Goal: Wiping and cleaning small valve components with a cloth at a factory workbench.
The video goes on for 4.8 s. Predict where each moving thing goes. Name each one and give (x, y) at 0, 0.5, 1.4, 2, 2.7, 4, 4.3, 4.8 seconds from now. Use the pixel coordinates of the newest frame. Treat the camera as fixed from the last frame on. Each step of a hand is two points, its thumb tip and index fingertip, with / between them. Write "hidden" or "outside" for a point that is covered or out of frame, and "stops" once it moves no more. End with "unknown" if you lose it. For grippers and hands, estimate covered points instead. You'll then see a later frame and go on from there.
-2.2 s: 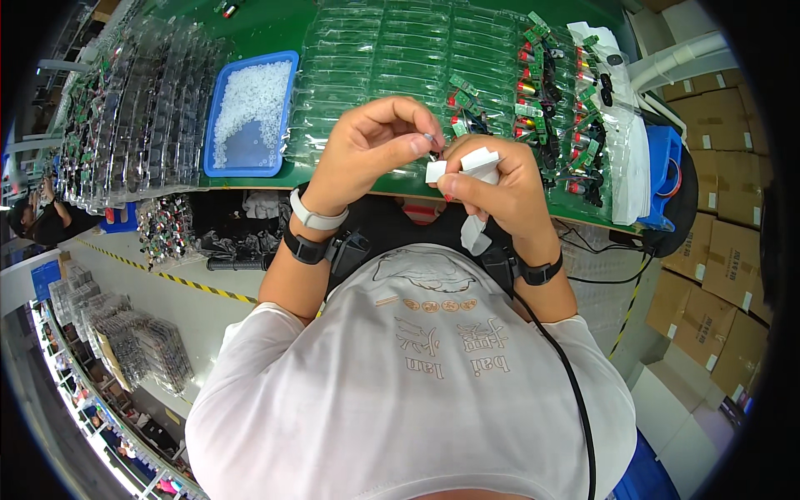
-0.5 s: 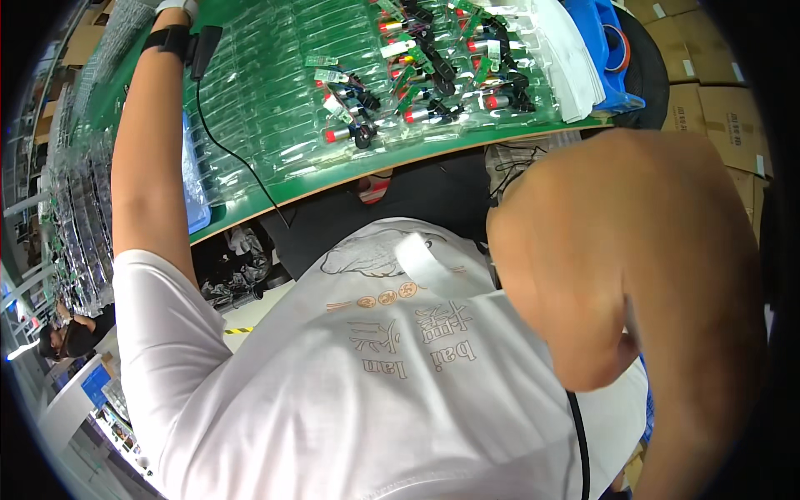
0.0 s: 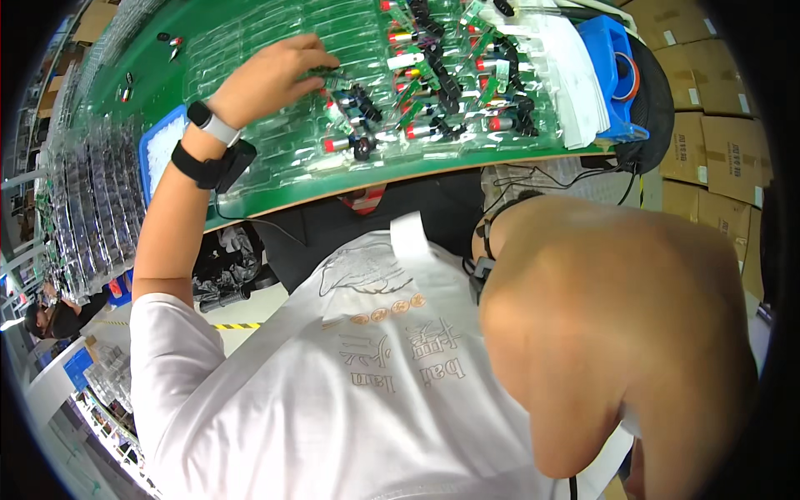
white cloth-like strip: (410, 240) (470, 340) (258, 134) (318, 187) (327, 185) (307, 169) (304, 145) (336, 175)
circuit board assembly with yellow-red battery: (340, 85) (315, 75) (267, 118) (290, 124) (303, 123) (304, 118) (346, 134) (357, 130)
left hand: (316, 78)/(331, 62) (289, 72)/(305, 51) (285, 143)/(286, 104) (292, 128)/(262, 96) (297, 129)/(271, 95) (256, 147)/(264, 113) (289, 184)/(316, 159) (185, 193)/(180, 188)
right hand: (641, 393)/(631, 403) (650, 424)/(643, 440) (230, 145)/(239, 132) (271, 113)/(276, 113) (280, 117)/(285, 114) (287, 142)/(287, 121) (300, 128)/(288, 128) (309, 91)/(300, 110)

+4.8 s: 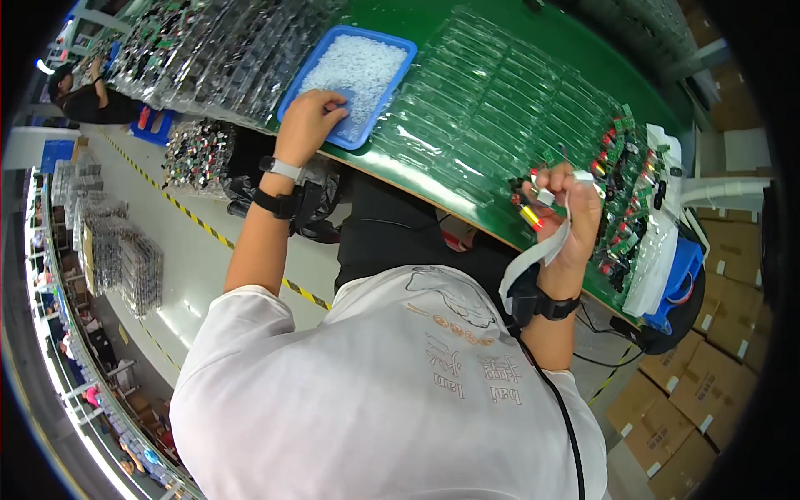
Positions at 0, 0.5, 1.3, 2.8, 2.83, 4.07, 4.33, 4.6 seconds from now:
white cloth-like strip: (550, 244) (548, 228) (523, 220) (594, 252) (593, 251) (550, 255) (548, 271) (565, 278)
circuit board assembly with yellow-red battery: (535, 206) (524, 212) (499, 221) (556, 44) (556, 44) hidden hidden hidden
left hand: (343, 110)/(340, 101) (362, 106)/(363, 104) (479, 154)/(494, 165) (555, 16)/(557, 11) (568, 24)/(571, 18) (553, 234)/(557, 224) (539, 234)/(539, 228) (561, 153)/(566, 144)
right hand: (584, 185)/(563, 183) (566, 185)/(545, 186) (510, 204)/(506, 199) (606, 232)/(605, 229) (606, 232)/(604, 228) (567, 237)/(568, 225) (558, 259)/(562, 249) (579, 261)/(582, 254)

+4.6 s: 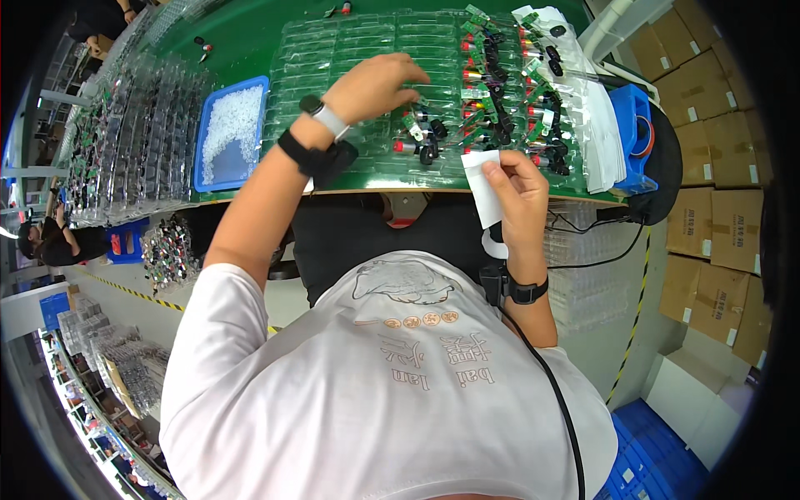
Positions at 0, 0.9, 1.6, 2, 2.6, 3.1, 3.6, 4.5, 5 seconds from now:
white cloth-like strip: (484, 190) (456, 156) (402, 147) (408, 142) (418, 142) (426, 162) (432, 152) (417, 141) (394, 162)
circuit board assembly with silver-red battery: (416, 110) (327, 123) (346, 142) (358, 136) (376, 122) (367, 124) (430, 107) (399, 120) (365, 147)
left hand: (418, 84)/(421, 73) (323, 108)/(336, 82) (358, 129)/(374, 110) (376, 127)/(389, 103) (395, 116)/(400, 103) (373, 104)/(394, 91) (311, 116)/(343, 107) (236, 144)/(235, 144) (337, 142)/(358, 140)
right hand: (488, 166)/(488, 157) (458, 117)/(453, 114) (401, 121)/(400, 128) (404, 115)/(405, 121) (412, 106)/(415, 112) (439, 120)/(430, 115) (465, 88)/(451, 94) (424, 98)/(414, 99) (382, 144)/(378, 138)

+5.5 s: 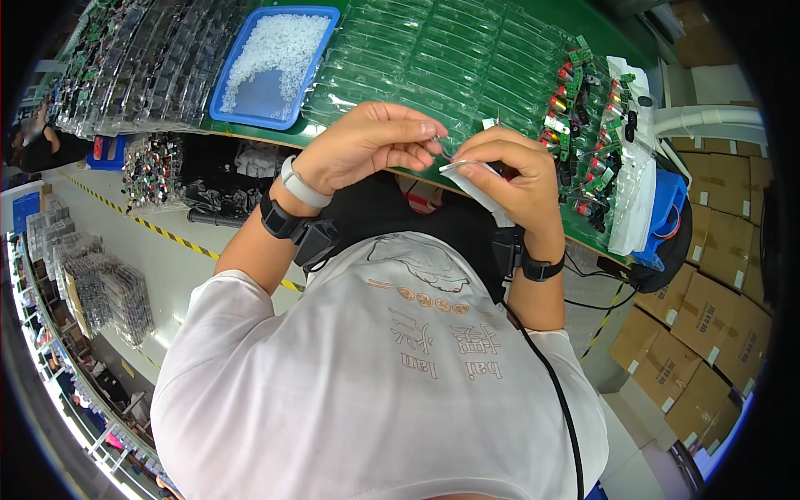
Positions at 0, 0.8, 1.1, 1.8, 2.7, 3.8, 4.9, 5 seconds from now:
white cloth-like strip: (475, 190) (486, 192) (519, 184) (567, 216) (583, 225) (505, 178) (505, 171) (503, 170)
circuit board assembly with silver-red battery: (452, 159) (457, 162) (486, 136) (537, 10) hidden hidden hidden hidden
circuit board assembly with silver-red battery: hidden hidden hidden (502, 141) (514, 182) (486, 126) (466, 133) (464, 152)
left hand: (424, 124)/(441, 130) (438, 138)/(447, 142) (487, 75)/(497, 72) (505, 42)/(525, 41) (515, 156)/(540, 151) (481, 130)/(497, 123) (477, 98)/(493, 108) (480, 117)/(497, 131)
right hand: (468, 169)/(465, 161) (476, 172)/(473, 165) (527, 165)/(527, 150) (583, 200)/(582, 195) (593, 191)/(584, 187) (507, 148)/(509, 145) (525, 143)/(519, 132) (525, 145)/(516, 132)

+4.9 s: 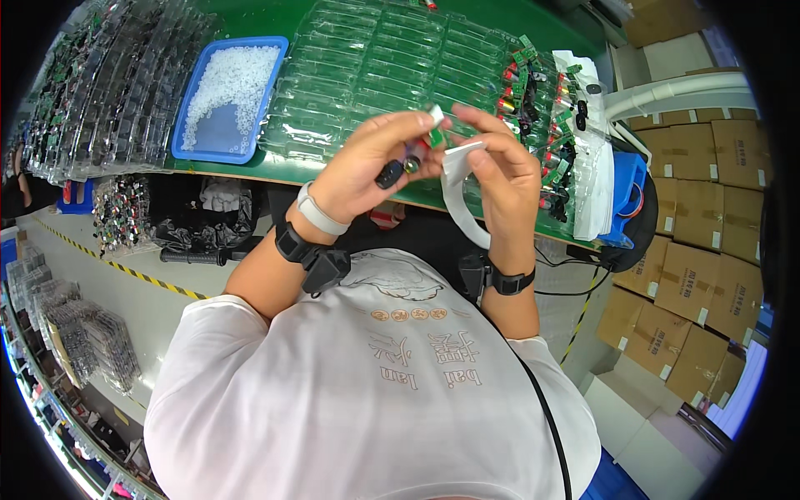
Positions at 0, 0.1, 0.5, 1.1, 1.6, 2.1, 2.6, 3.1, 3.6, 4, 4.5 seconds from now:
white cloth-like strip: (456, 181) (454, 180) (484, 207) (472, 199) (419, 204) (416, 199) (476, 179) (524, 202) (519, 194) (524, 202) (481, 195)
circuit board assembly with silver-red battery: (415, 150) (416, 169) (481, 197) (430, 184) (389, 175) (390, 171) (411, 114) hidden hidden hidden hidden
circuit board assembly with silver-red battery: (440, 166) (440, 166) (440, 166) (440, 166) (440, 166) (440, 166) (440, 166) (440, 166) (442, 168) (433, 123) (399, 171)
left hand: (422, 114)/(440, 121) (427, 133)/(445, 144) (300, 132)/(308, 128) (209, 116)/(204, 114) (375, 157)/(384, 149) (375, 149)/(384, 146) (436, 56)/(443, 50) (447, 1)/outside (431, 162)/(451, 150) (437, 103)/(446, 82) (423, 150)/(435, 146)
right hand: (472, 151)/(467, 141) (472, 154)/(463, 143) (524, 159)/(505, 155) (489, 156)/(473, 158) (415, 181)/(409, 179) (409, 186)/(410, 178) (482, 158)/(483, 145) (536, 181)/(538, 173) (538, 158)/(527, 164) (543, 180)/(538, 168) (492, 171)/(489, 163)

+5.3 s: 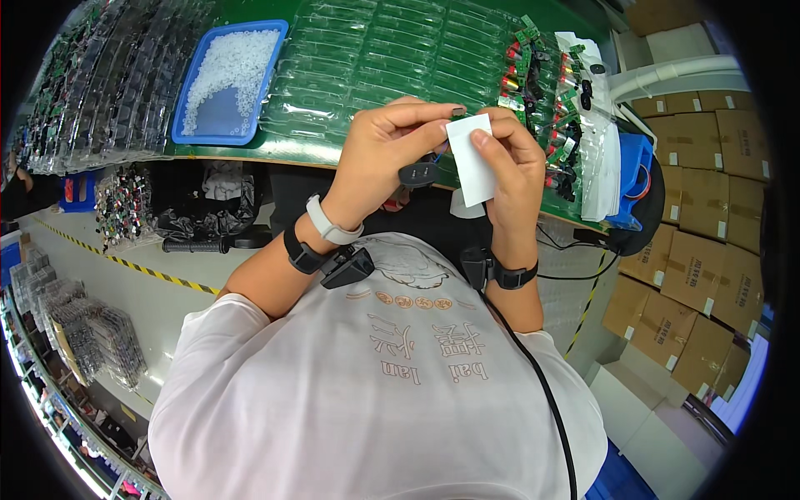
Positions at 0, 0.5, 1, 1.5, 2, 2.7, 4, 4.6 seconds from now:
white cloth-like strip: (471, 160) (472, 159) (475, 154) (493, 201) (484, 187) (436, 183) (535, 195) (545, 193)
circuit board assembly with silver-red battery: (431, 150) (432, 153) (423, 140) (489, 161) (477, 159) (417, 146) outside hidden
left hand: (445, 128)/(459, 110) (453, 131)/(457, 115) (441, 122)/(455, 98) (280, 100)/(291, 95) (211, 98)/(207, 96) (394, 139)/(406, 134) outside outside
right hand: (475, 136)/(475, 137) (477, 131)/(472, 136) (498, 128)/(483, 128) (532, 125)/(514, 142) (504, 119)/(488, 132) (431, 161)/(428, 168) (551, 173)/(543, 169) (560, 178)/(555, 172)

